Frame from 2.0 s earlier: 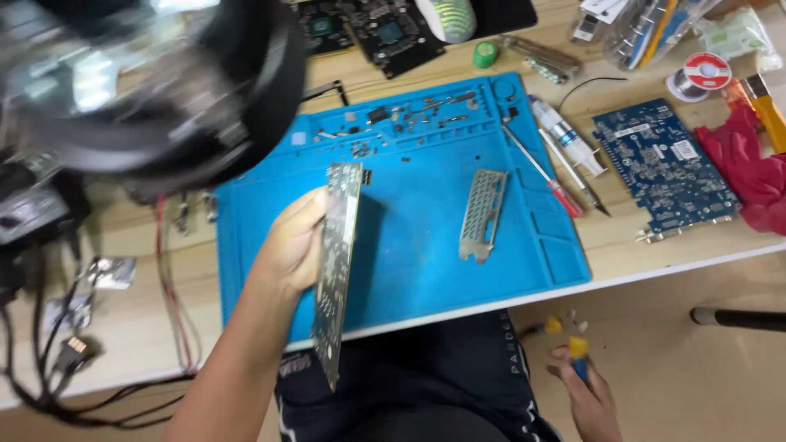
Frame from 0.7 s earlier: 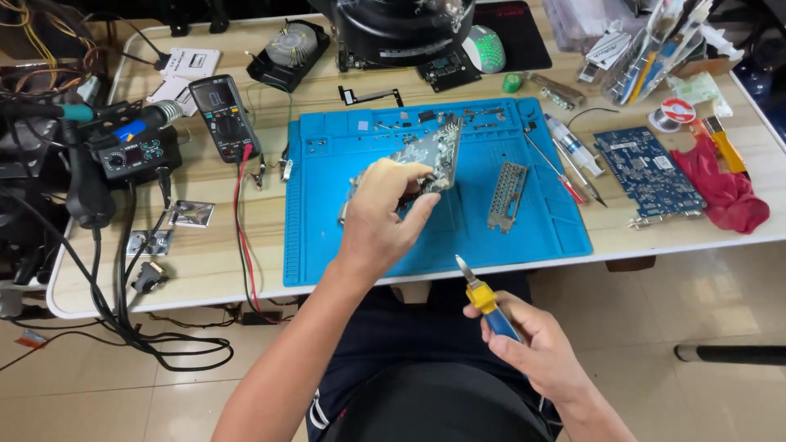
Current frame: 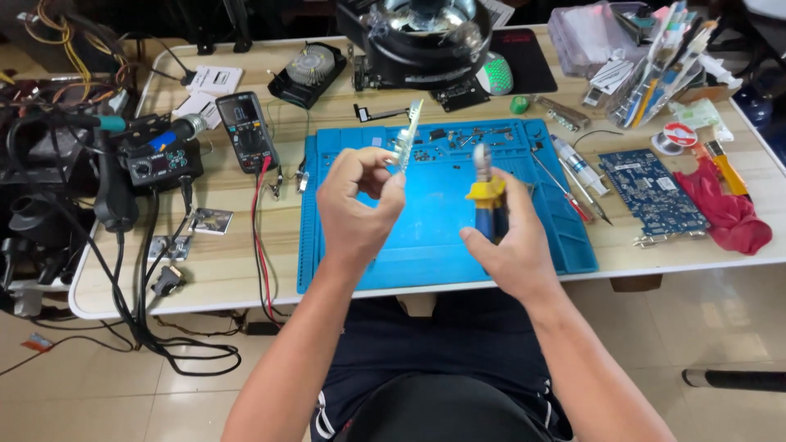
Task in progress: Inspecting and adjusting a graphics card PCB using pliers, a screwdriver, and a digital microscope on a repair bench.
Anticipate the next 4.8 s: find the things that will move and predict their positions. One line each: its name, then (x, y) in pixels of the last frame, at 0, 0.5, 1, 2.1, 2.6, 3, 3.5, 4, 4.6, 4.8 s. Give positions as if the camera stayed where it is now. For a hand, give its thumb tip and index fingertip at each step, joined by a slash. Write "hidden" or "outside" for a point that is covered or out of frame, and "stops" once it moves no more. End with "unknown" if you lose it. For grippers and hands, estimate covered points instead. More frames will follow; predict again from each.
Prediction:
black graphics card PCB: (407, 147) (434, 151) (569, 186) (524, 184) (482, 168) (458, 167) (454, 155) (455, 146) (453, 139) (447, 136)
yellow and blue pliers: (488, 199) (441, 235) hidden (394, 215) (383, 204) (393, 205) (406, 197) stops
left hand: (399, 172)/(393, 159) (425, 187)/(422, 161) (527, 246)/(535, 204) (414, 236)/(380, 223) (377, 209)/(382, 229) (383, 207)/(395, 240) (397, 224)/(410, 245) (400, 224)/(405, 245) (401, 228)/(403, 251) (404, 213)/(399, 244)
right hand: (466, 228)/(494, 166) (437, 232)/(470, 176) (581, 170)/(550, 173) (574, 143)/(545, 152) (518, 125)/(495, 132) (482, 123)/(465, 130) (473, 120)/(455, 130) (467, 120)/(448, 128) (461, 119)/(443, 126) (457, 118)/(441, 123)

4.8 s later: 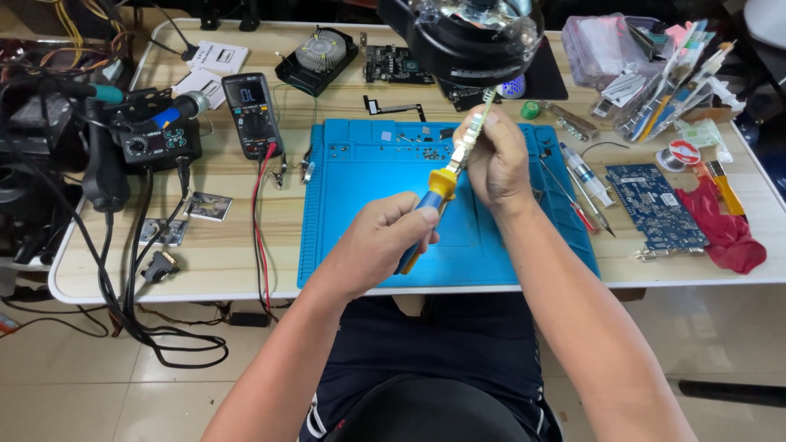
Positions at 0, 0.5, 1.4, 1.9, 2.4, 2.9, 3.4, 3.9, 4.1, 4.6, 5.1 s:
black graphics card PCB: (472, 135) (451, 158) stops
yellow and blue pliers: (438, 192) (417, 197) (408, 183) (411, 184) (408, 185) (418, 183) (419, 181) stops
red-handled screwdriver: (570, 199) (570, 199) (591, 172) (544, 155) (534, 153) (539, 148) (538, 153) (533, 154) (542, 145) (536, 151) (525, 155)
left hand: (435, 210)/(425, 242) (418, 199)/(405, 234) (402, 185)/(418, 198) (403, 188)/(419, 199) (398, 189)/(414, 200) (412, 187)/(423, 202) (412, 184)/(425, 197) stops
right hand: (484, 117)/(466, 120) (466, 119)/(451, 113) (611, 191)/(608, 184) (569, 163)/(559, 154) (558, 158)/(547, 156) (562, 152)/(548, 150) (563, 156)/(551, 168) (562, 151)/(544, 166) (561, 157)/(566, 142) (557, 160)/(553, 140) (539, 171)/(525, 158)

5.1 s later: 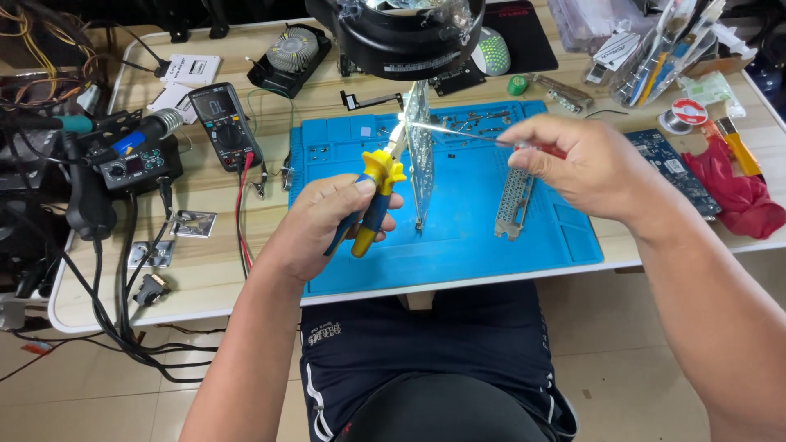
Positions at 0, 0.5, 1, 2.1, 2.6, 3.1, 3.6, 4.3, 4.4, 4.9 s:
black graphics card PCB: (420, 152) (419, 152) (415, 151) (420, 151) (424, 149) (436, 151) (424, 160) (384, 163) (384, 165) (380, 160)
yellow and blue pliers: (379, 177) (380, 178) (375, 177) (358, 175) (342, 235) (266, 229) (272, 222) stops
red-handled screwdriver: (496, 140) (492, 137) (541, 137) (438, 160) (440, 166) (453, 158) (449, 172) (442, 192) (470, 186) (562, 164)
left hand: (370, 184)/(393, 195) (370, 186)/(391, 197) (367, 181)/(381, 211) (351, 179)/(347, 216) (343, 257)/(324, 273) (282, 245)/(268, 268) (328, 241)/(304, 221) (388, 216)/(346, 149) (387, 214)/(348, 147) (381, 201)/(333, 138)
right hand: (513, 156)/(500, 142) (507, 156)/(498, 131) (549, 159)/(543, 148) (402, 205)/(444, 92) (404, 199)/(448, 97) (416, 194)/(461, 96) (400, 222)/(449, 112) (412, 219)/(431, 131) (471, 182)/(451, 154) (574, 184)/(574, 177)

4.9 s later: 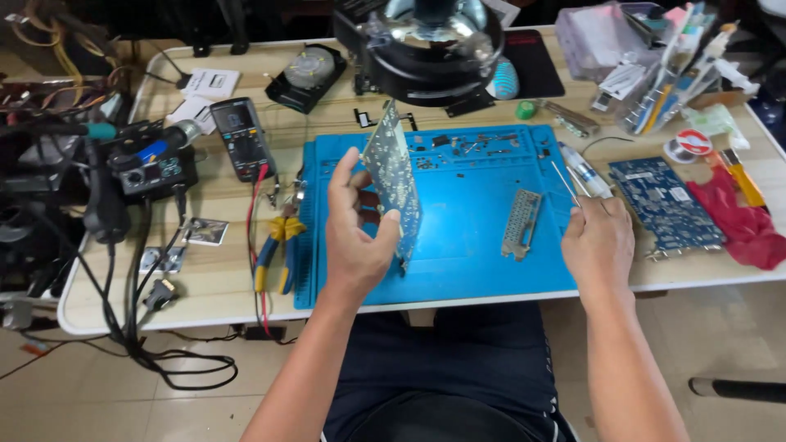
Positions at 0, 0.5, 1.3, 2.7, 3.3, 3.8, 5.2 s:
black graphics card PCB: (393, 179) (402, 175) (418, 190) (417, 191) (409, 189) (348, 189) (337, 286)
red-handled screwdriver: (569, 189) (549, 219) stops
left hand: (393, 219)/(349, 156) (403, 211)/(379, 160) (406, 183)/(412, 181) (412, 185)/(417, 197) (399, 198)/(407, 205) (339, 200)/(352, 206) (277, 282)/(286, 284)
right hand: (580, 210)/(579, 202) (468, 199)/(462, 193) (429, 181)/(426, 187) (430, 183)/(430, 193) (440, 187)/(432, 195) (403, 222)/(402, 231) (337, 161)/(334, 168)

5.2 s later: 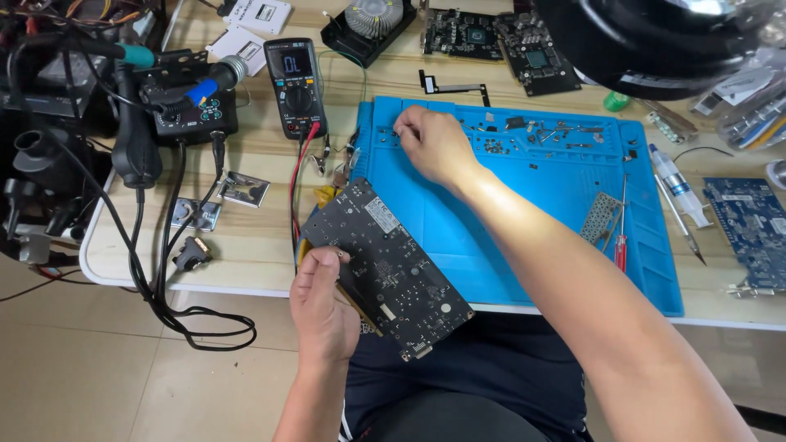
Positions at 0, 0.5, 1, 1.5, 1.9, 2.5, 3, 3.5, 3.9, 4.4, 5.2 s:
black graphics card PCB: (388, 268) (393, 257) (541, 204) (533, 209) (529, 216) (515, 226) (519, 227) (519, 227) (519, 227) (519, 227) (516, 219)
yellow and blue pliers: (322, 199) (322, 199) (322, 199) (322, 199) (322, 199) (332, 216) (640, 422) (599, 376) (700, 391) outside outside
left hand: (330, 256)/(339, 260) (340, 251)/(351, 253) (407, 141)/(400, 143) (383, 128)/(386, 131) (370, 158)/(352, 153) (355, 256)/(315, 210) outside/(637, 420) (497, 255)/(486, 228) (494, 259)/(482, 228) (487, 262)/(475, 234) (482, 240)/(466, 210)
right hand: (405, 128)/(399, 135) (456, 251)/(454, 245) (582, 243)/(575, 238) (579, 246)/(571, 241) (583, 250)/(580, 215) (547, 270)/(559, 245) outside/(589, 382) (597, 382)/(583, 375) (688, 404)/(702, 394) outside (527, 250)/(559, 226)

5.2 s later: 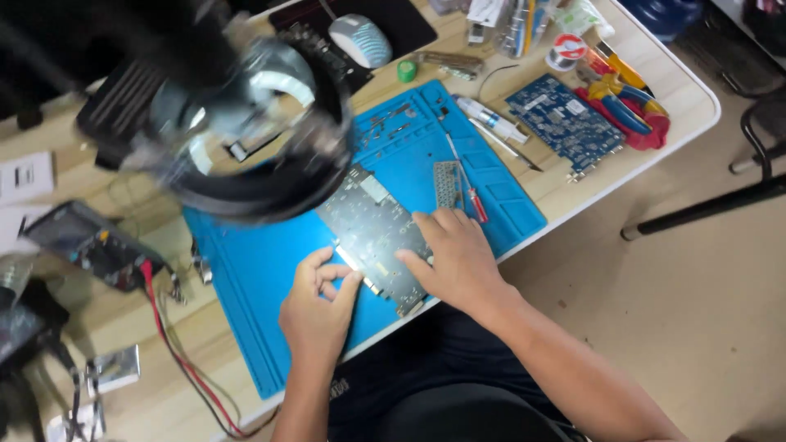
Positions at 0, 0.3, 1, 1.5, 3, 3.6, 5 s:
black graphics card PCB: (375, 233) (351, 237) (366, 236) (367, 238) (369, 262) (364, 289) (364, 293)
metal tweezers: (505, 145) (505, 145) (505, 145) (505, 145) (505, 145) hidden (418, 303)
left hand: (355, 274)/(330, 251) (337, 270)/(291, 240) (332, 269)/(316, 244) (341, 274)/(324, 245) (372, 320)/(309, 256) (359, 349)/(321, 283) (366, 349)/(325, 290)
right hand: (400, 253)/(416, 213) (384, 258)/(393, 215) (409, 246)/(408, 242) (411, 248)/(406, 240) (522, 143)/(517, 142) (526, 150)/(527, 153) (403, 299)/(399, 290)

